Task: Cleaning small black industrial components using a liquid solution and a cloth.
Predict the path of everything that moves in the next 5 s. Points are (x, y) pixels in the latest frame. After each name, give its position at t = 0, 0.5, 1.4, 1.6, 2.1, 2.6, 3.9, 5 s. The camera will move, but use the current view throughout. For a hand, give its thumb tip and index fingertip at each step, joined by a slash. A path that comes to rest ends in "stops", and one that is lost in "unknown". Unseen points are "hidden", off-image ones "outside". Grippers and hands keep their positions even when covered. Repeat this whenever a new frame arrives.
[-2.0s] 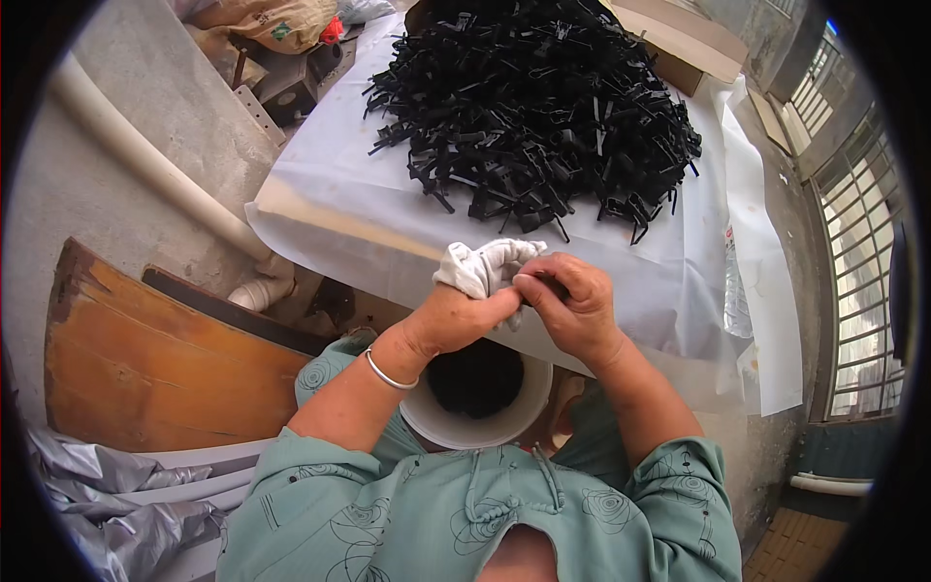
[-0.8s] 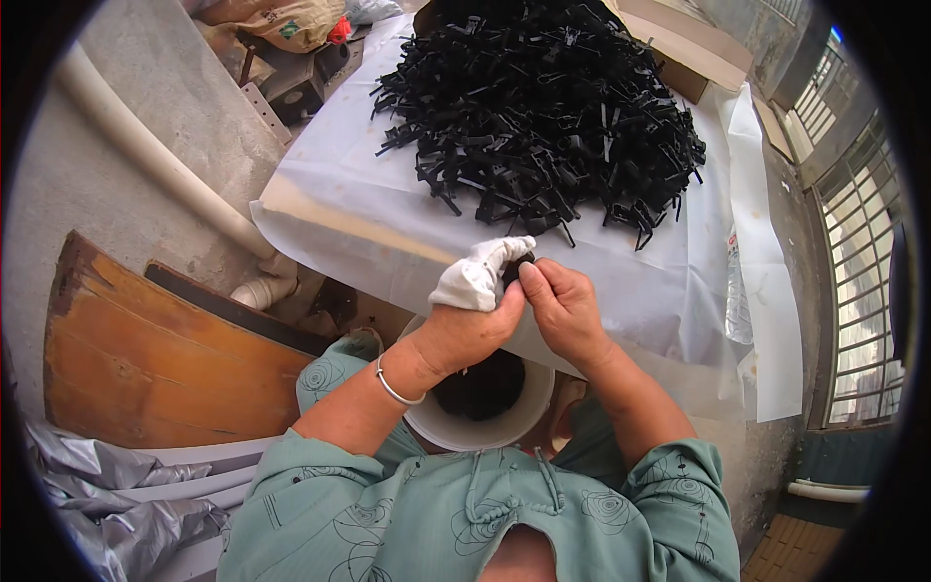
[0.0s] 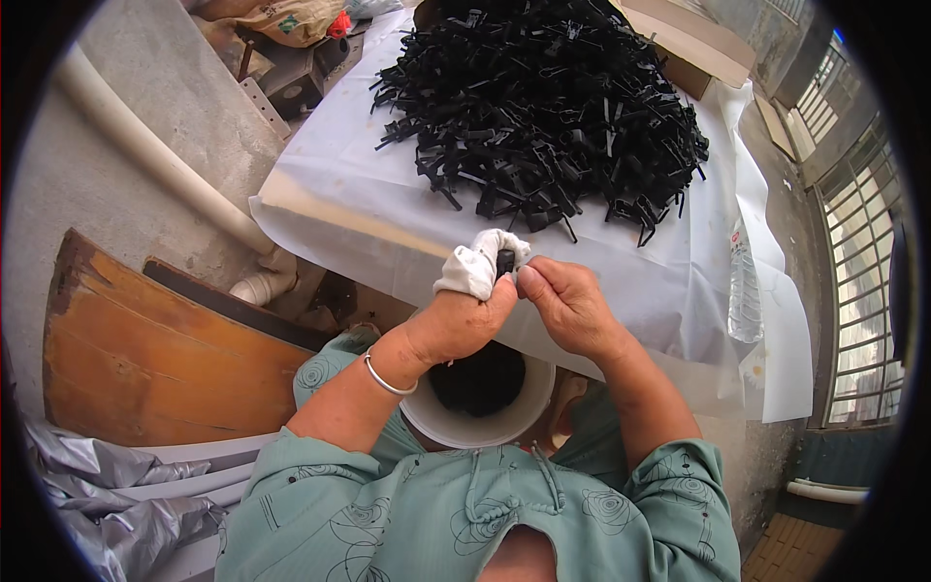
small trimming knife: hidden hidden (574, 282) (567, 275) (550, 256) hidden hidden hidden
black plastic clip: hidden hidden (532, 282) (521, 274) (529, 270) (507, 269) (498, 288) (525, 264)
left hand: (512, 276)/(522, 254) (506, 295)/(513, 266) (510, 242)/(547, 262) (515, 262)/(527, 251) (522, 271)/(527, 247) (505, 276)/(512, 244) (498, 298)/(502, 276) (524, 280)/(530, 254)
right hand: (521, 271)/(529, 289) (534, 221)/(551, 224) (560, 293)/(556, 262) (544, 292)/(542, 262) (525, 265)/(548, 270) (511, 268)/(512, 290) (510, 277)/(525, 289) (530, 258)/(547, 281)

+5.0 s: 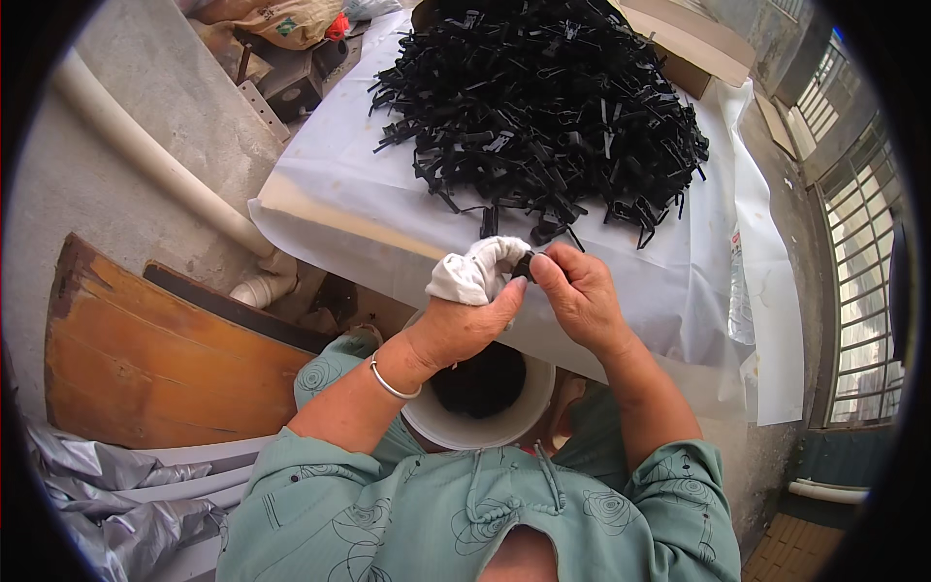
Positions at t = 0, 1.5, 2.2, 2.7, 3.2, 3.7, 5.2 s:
small trimming knife: hidden hidden (553, 286) (564, 272) (540, 280) (517, 287) hidden
black plastic clip: hidden hidden (526, 255) (540, 285) (522, 275) (485, 247) hidden
black plastic clip: (489, 221) (489, 221) (489, 221) (489, 221) (489, 221) hidden (509, 276)
left hand: (523, 283)/(529, 256) (511, 295)/(520, 268) (520, 267)/(511, 238) (531, 280)/(539, 261) (523, 291)/(526, 259) (499, 263)/(492, 225) (473, 275)/(495, 248)
right hand: (528, 260)/(546, 283) (514, 282)/(525, 299) (531, 287)/(541, 304) (536, 267)/(557, 278) (528, 278)/(541, 291) (524, 289)/(525, 285) (517, 277)/(530, 268)

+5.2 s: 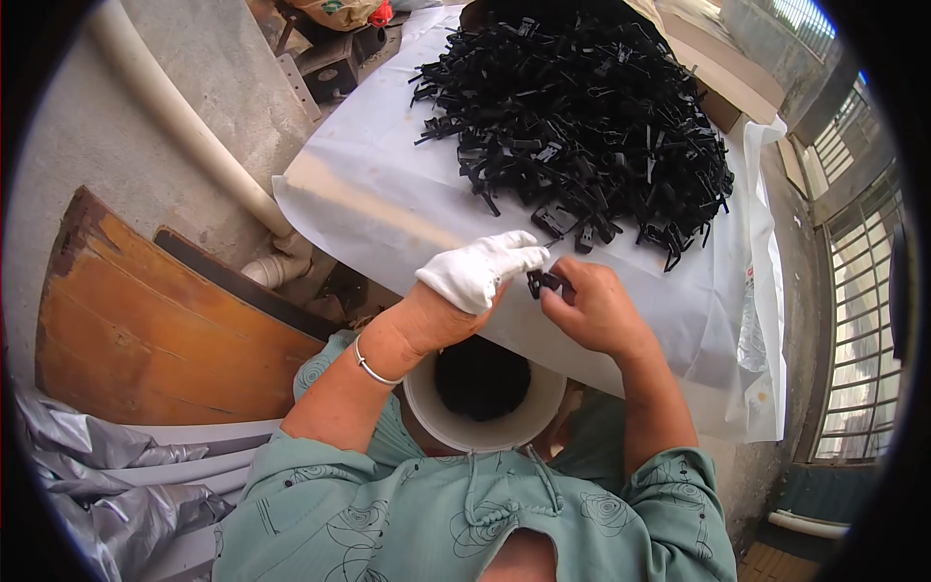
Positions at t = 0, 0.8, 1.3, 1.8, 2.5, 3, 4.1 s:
small trimming knife: hidden (533, 309) (582, 274) (566, 278) (544, 284) hidden (559, 284)
black plastic clip: (543, 282) (549, 269) (561, 289) (540, 275) (532, 266) (535, 273) hidden
black plastic clip: (553, 220) (553, 220) (553, 220) (553, 220) (553, 220) (553, 220) (541, 263)
left hand: (511, 278)/(537, 253) (545, 262)/(548, 253) (553, 287)/(561, 261) (537, 286)/(543, 254) (532, 274)/(544, 244) (533, 288)/(544, 265) (534, 269)/(535, 254)
right hand: (550, 285)/(563, 277) (528, 313)/(541, 302) (559, 269)/(572, 279) (542, 271)/(534, 296) (551, 288)/(560, 280) (539, 276)/(550, 297) (543, 281)/(549, 284)

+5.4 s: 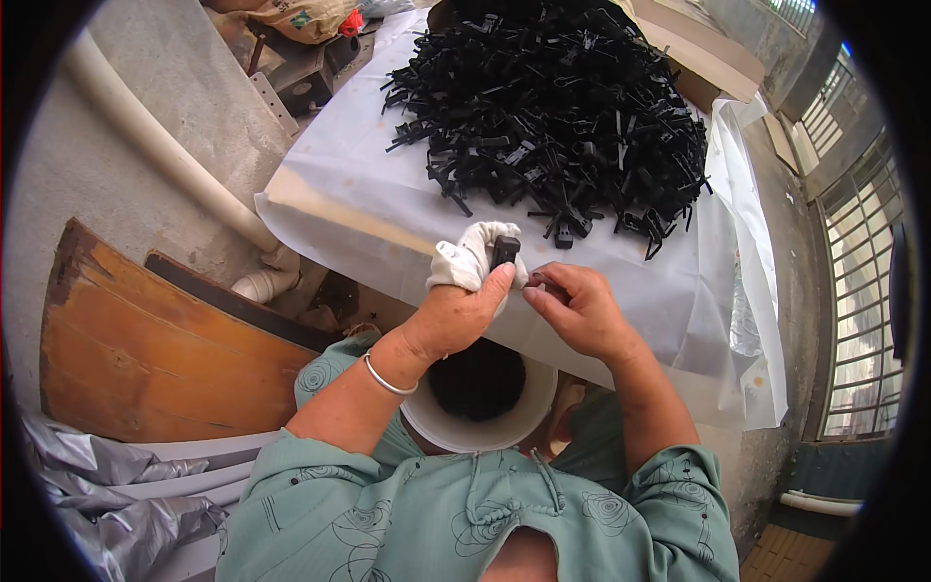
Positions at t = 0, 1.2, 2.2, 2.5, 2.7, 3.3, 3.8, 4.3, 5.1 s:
small trimming knife: (535, 287) hidden hidden hidden (563, 279) hidden hidden (557, 291) hidden
black plastic clip: (505, 255) (510, 281) hidden hidden hidden hidden hidden hidden hidden
black plastic clip: hidden hidden (572, 231) (558, 245) (536, 274) (539, 267) (527, 279) (524, 269) (534, 286)
left hand: (512, 269)/(514, 230) (506, 302)/(518, 275) (505, 273)/(517, 266) (509, 257)/(535, 263) (517, 253)/(542, 261) (535, 285)/(540, 254) (531, 287)/(535, 251) (522, 280)/(535, 238) (536, 301)/(550, 275)
right hand: (531, 286)/(534, 281) (513, 288)/(518, 304) (577, 242)/(590, 232) (571, 274)/(575, 250) (560, 285)/(553, 254) (552, 268)/(559, 287) (533, 279)/(530, 299) (544, 297)/(548, 285) (541, 293)/(549, 307)

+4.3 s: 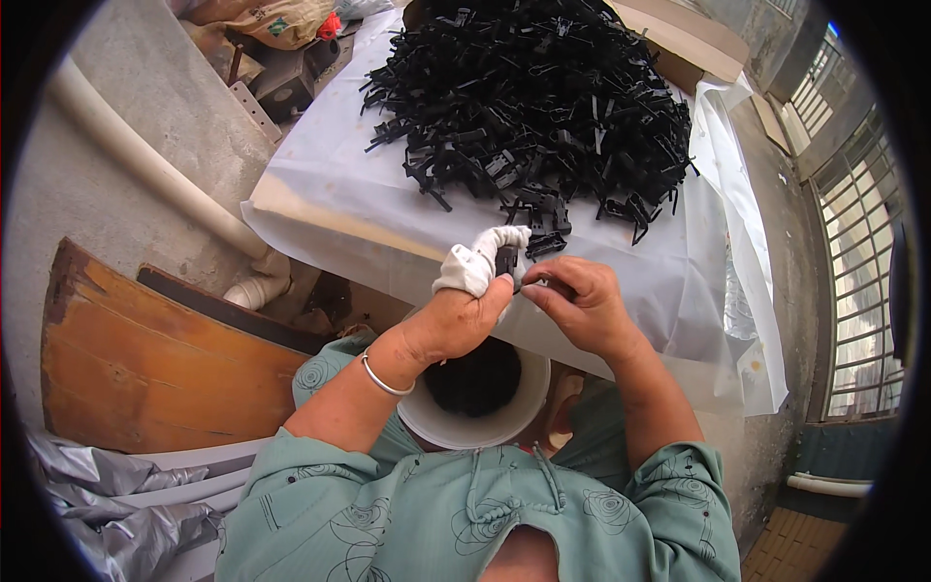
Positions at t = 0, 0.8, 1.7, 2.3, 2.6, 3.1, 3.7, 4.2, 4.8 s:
small trimming knife: (541, 282) hidden (517, 306) (558, 269) hidden hidden hidden hidden hidden
black plastic clip: (506, 262) (517, 278) hidden hidden hidden hidden hidden hidden hidden
black plastic clip: hidden hidden (505, 268) (535, 280) (522, 271) (512, 265) (510, 265) (517, 276) (495, 267)
left hand: (504, 273)/(517, 230) (520, 293)/(533, 267) (511, 277)/(514, 249) (535, 287)/(536, 259) (524, 282)/(528, 254) (511, 281)/(514, 248) (512, 276)/(510, 243) (510, 286)/(529, 255) (498, 286)/(506, 259)
right hand: (528, 289)/(532, 277) (525, 285)/(535, 299) (530, 309)/(539, 306) (534, 264)/(542, 287) (530, 273)/(534, 290) (516, 265)/(508, 289) (523, 267)/(522, 281) (525, 283)/(537, 264) (498, 274)/(505, 294)

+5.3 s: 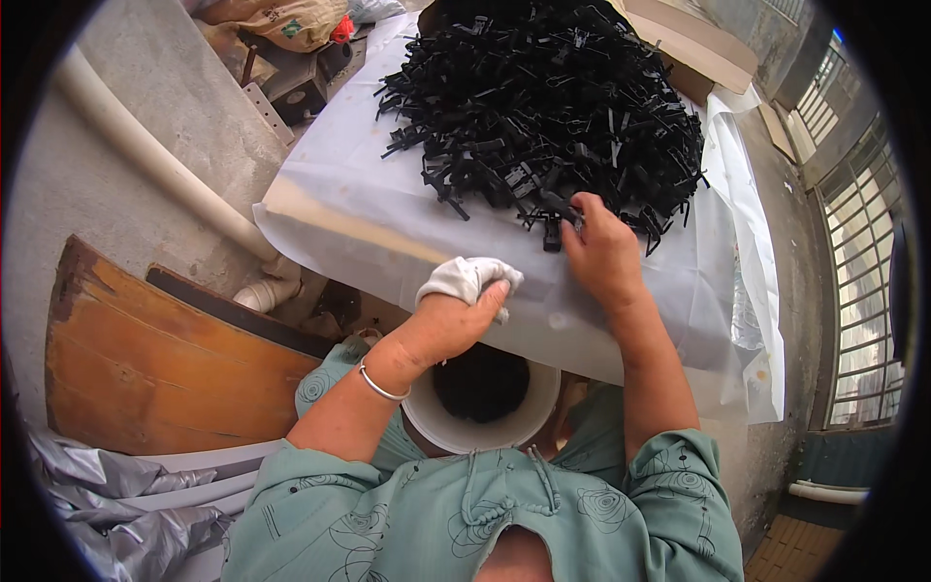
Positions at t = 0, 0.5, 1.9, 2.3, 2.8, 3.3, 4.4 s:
black plastic clip: (561, 207) (532, 252) (526, 273) (505, 252) (524, 269) (526, 275) hidden
left hand: (512, 291)/(519, 279) (534, 272)/(530, 243) (529, 290)/(530, 259) (521, 265)/(514, 237) (521, 274)/(535, 245) (527, 293)/(545, 264) (528, 295)/(547, 259)
right hand: (572, 221)/(576, 199) (535, 281)/(535, 261) (532, 272)/(533, 296) (541, 279)/(541, 277) (540, 293)/(544, 284) (540, 273)/(549, 277) (556, 297)/(556, 272)

